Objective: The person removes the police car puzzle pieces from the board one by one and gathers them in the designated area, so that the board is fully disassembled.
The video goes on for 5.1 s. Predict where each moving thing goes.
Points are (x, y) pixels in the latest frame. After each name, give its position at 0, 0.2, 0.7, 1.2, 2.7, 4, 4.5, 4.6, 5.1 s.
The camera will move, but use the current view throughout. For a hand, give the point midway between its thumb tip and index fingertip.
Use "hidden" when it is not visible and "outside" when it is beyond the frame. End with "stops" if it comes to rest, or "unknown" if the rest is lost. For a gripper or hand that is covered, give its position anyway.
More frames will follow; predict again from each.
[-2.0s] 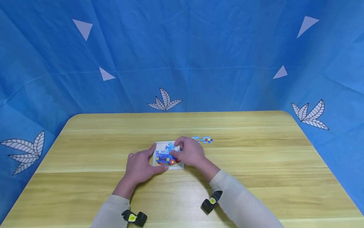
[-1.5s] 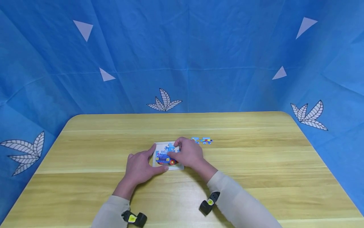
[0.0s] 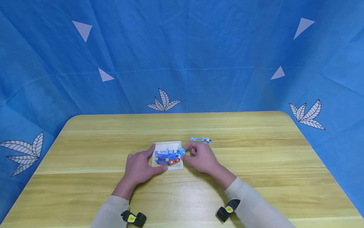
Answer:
light blue corner puzzle piece: (181, 151) (184, 153) (194, 154) (205, 155) (218, 142) stops
right hand: (184, 153) (187, 153) (197, 154) (208, 155) (220, 141) (220, 140) (219, 143) (218, 145) (207, 150)

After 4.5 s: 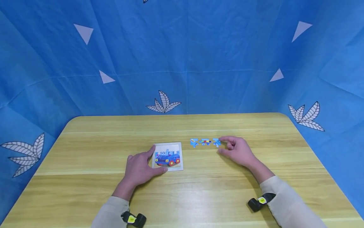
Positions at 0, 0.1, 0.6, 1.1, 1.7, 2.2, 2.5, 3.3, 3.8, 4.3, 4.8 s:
right hand: (218, 144) (217, 146) (207, 151) (194, 155) (183, 155) (172, 155) (168, 153) (164, 155) stops

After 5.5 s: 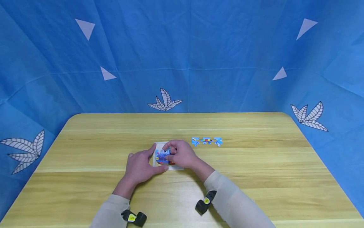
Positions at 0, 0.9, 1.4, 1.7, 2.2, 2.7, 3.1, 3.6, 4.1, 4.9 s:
blue puzzle piece with car hood: (159, 155) (160, 155) (159, 154) (160, 154) (160, 153) (160, 154) (161, 153) (166, 153) (179, 154) (194, 152)
right hand: (166, 154) (164, 155) (163, 155) (164, 155) (165, 154) (164, 154) (165, 153) (170, 154) (182, 154) (197, 152)

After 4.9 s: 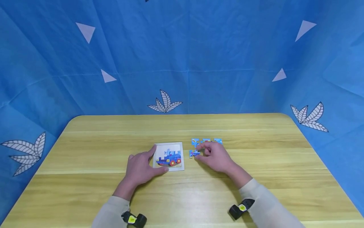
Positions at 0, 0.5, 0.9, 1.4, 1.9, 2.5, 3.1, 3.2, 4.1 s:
right hand: (196, 154) (199, 153) (199, 152) (199, 152) (190, 155) (174, 157) (169, 155) stops

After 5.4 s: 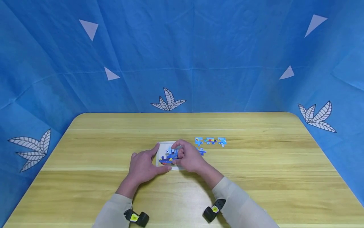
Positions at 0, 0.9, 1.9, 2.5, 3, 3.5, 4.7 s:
blue puzzle piece with cartoon eye: (171, 153) (172, 154) (172, 155) (178, 155) (188, 158) (199, 156) (212, 152)
right hand: (173, 155) (175, 154) (174, 156) (182, 158) (191, 158) (202, 156) (215, 151)

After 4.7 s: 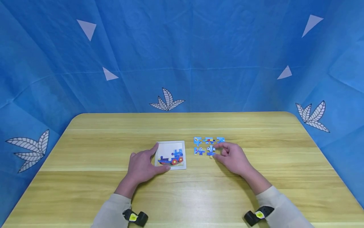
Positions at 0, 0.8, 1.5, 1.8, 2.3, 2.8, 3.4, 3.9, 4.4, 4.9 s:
right hand: (214, 151) (213, 152) (212, 152) (205, 155) (192, 157) (181, 155) (180, 154) (181, 154) (182, 154) (182, 157)

